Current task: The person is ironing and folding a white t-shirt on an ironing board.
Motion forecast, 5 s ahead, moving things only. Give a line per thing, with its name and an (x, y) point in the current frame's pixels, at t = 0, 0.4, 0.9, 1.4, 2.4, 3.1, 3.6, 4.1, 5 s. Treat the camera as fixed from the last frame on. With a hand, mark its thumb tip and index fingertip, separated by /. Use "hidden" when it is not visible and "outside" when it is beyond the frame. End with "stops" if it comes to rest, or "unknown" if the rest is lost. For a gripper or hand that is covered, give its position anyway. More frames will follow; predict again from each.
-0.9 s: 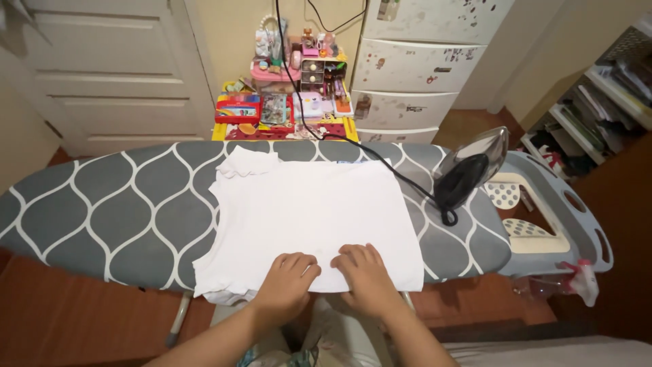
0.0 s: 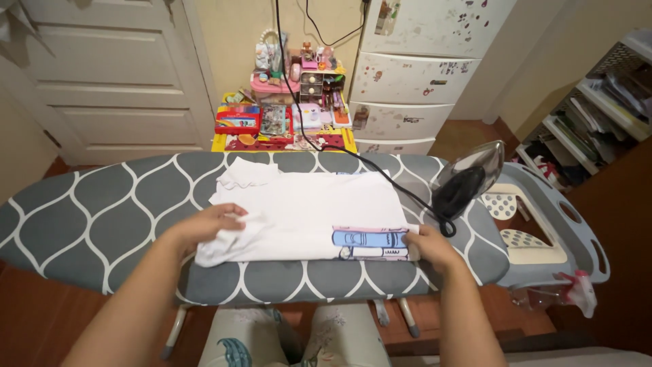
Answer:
white t-shirt with book print: (309, 214) (310, 216) (309, 216) (309, 216) (311, 214) (309, 221) (314, 229) (304, 232) (312, 234)
left hand: (244, 228)/(248, 221) (229, 221)/(233, 230) (228, 231)/(223, 215) (223, 254)/(225, 214) (294, 253)/(291, 226) (283, 188)/(292, 171) (265, 199)/(269, 191) (234, 224)/(246, 205) (273, 224)/(265, 201)
right hand: (404, 239)/(400, 239) (402, 228)/(399, 234) (399, 219)/(403, 225) (399, 219)/(405, 224) (377, 242)/(392, 223) (375, 183)/(370, 171) (385, 202)/(388, 198) (398, 227)/(386, 219) (299, 220)/(314, 200)

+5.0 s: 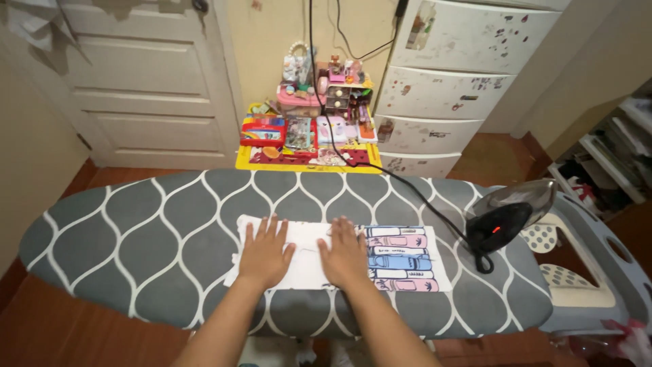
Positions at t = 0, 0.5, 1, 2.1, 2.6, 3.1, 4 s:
white t-shirt with book print: (334, 256) (336, 254) (328, 254) (284, 251) (287, 251) (285, 250) (364, 195)
left hand: (294, 244)/(286, 218) (322, 242)/(314, 215) (387, 259)/(377, 234) (249, 242)/(238, 216) (307, 242)/(302, 219) (288, 244)/(285, 221) (289, 192)/(328, 191)
right hand: (321, 240)/(336, 219) (410, 247)/(425, 232) (413, 248)/(420, 246) (297, 249)/(303, 226) (332, 205)/(327, 212) (306, 240)/(318, 220) (328, 219)/(324, 196)

